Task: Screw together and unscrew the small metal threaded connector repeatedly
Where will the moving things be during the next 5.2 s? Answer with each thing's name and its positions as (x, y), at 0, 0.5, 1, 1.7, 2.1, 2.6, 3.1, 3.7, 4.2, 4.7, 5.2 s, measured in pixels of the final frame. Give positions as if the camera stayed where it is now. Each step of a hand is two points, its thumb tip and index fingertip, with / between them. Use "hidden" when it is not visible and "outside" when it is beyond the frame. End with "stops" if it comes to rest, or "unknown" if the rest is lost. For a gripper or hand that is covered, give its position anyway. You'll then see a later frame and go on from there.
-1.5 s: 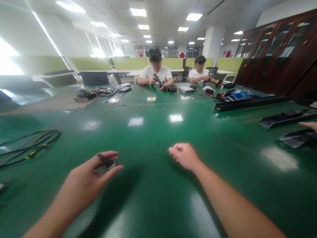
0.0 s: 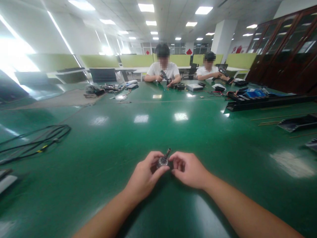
small metal threaded connector: (164, 159) (157, 158) (159, 156) (165, 166) (165, 164) (166, 166) (167, 167) (166, 167) (166, 167) (164, 165) (163, 164)
left hand: (167, 168)/(165, 160) (165, 162)/(161, 154) (165, 162)/(163, 156) (169, 172)/(166, 164) (168, 170)/(167, 161) (169, 172)/(167, 165) (168, 173)/(168, 167) (167, 171)/(166, 166) (166, 172)/(166, 167) (165, 169)/(165, 164) (164, 167)/(163, 162)
right hand: (174, 172)/(169, 165) (174, 172)/(169, 166) (175, 167)/(170, 161) (176, 171)/(169, 161) (175, 169)/(169, 162) (174, 171)/(170, 168) (172, 171)/(171, 169) (173, 170)/(171, 169) (172, 171)/(172, 169) (173, 168)/(173, 167) (174, 165)/(174, 164)

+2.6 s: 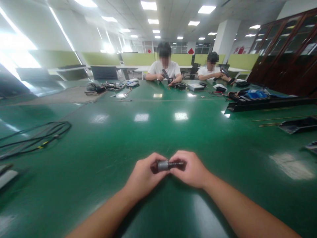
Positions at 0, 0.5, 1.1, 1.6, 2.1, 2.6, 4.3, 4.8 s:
left hand: (168, 171)/(166, 164) (167, 172)/(167, 166) (166, 170)/(166, 165) (165, 171)/(166, 166) (164, 167)/(164, 162) (163, 166)/(162, 160) unknown
right hand: (173, 170)/(169, 167) (172, 170)/(170, 168) (172, 169)/(171, 168) (171, 170)/(171, 168) (173, 167)/(173, 166) (173, 164)/(173, 163) (180, 146)/(186, 158) (176, 150)/(183, 161)

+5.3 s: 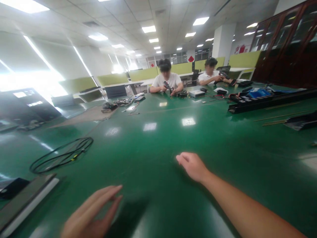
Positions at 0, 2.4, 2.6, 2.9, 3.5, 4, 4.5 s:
small metal threaded connector: hidden hidden (110, 188) (168, 165) (170, 167) stops
right hand: (177, 157)/(182, 167) (173, 175)/(176, 173) (175, 174)/(176, 172) (178, 172)/(176, 166) stops

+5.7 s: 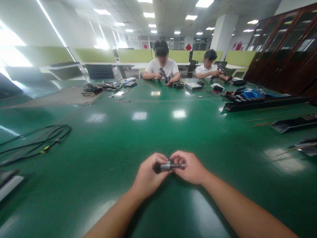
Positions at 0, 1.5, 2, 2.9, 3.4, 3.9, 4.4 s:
small metal threaded connector: (167, 167) (168, 165) (167, 165) (166, 163) (165, 162) (163, 160) (162, 159)
left hand: (169, 169)/(165, 166) (169, 168)/(165, 166) (168, 167)/(164, 165) (167, 166)/(163, 165) (165, 164)/(162, 162) (164, 162)/(161, 161) (162, 162)/(160, 160)
right hand: (176, 170)/(171, 162) (173, 168)/(171, 166) (173, 167)/(171, 166) (174, 166)/(175, 165) (174, 164)/(176, 163) (175, 162)/(177, 161) (176, 160)/(178, 160)

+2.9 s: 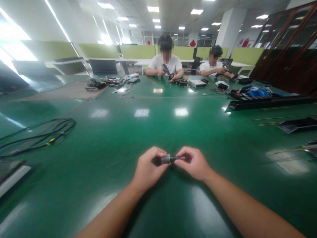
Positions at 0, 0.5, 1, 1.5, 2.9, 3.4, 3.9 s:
small metal threaded connector: (168, 159) (167, 157) (165, 156) (165, 155) (118, 169) hidden hidden
left hand: (169, 161)/(165, 160) (168, 159)/(164, 158) (167, 158)/(163, 156) (165, 157)/(163, 155) (127, 173)/(120, 164) unknown
right hand: (176, 162)/(177, 161) (176, 159)/(178, 159) (177, 157)/(179, 157) (178, 156)/(180, 156) (190, 140)/(193, 153) (187, 140)/(190, 153) (178, 150)/(186, 160)

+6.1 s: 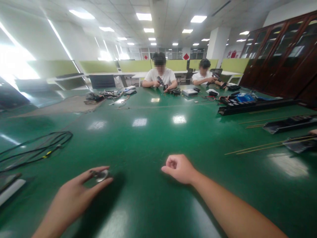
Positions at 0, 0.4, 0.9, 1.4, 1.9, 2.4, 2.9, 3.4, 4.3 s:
right hand: (163, 169)/(168, 170) (167, 168)/(168, 165) (166, 169)/(169, 164) (166, 166)/(166, 160) (166, 163)/(168, 153) (169, 163)/(168, 152) (168, 164)/(167, 156) (168, 163)/(167, 159) (168, 162)/(168, 161)

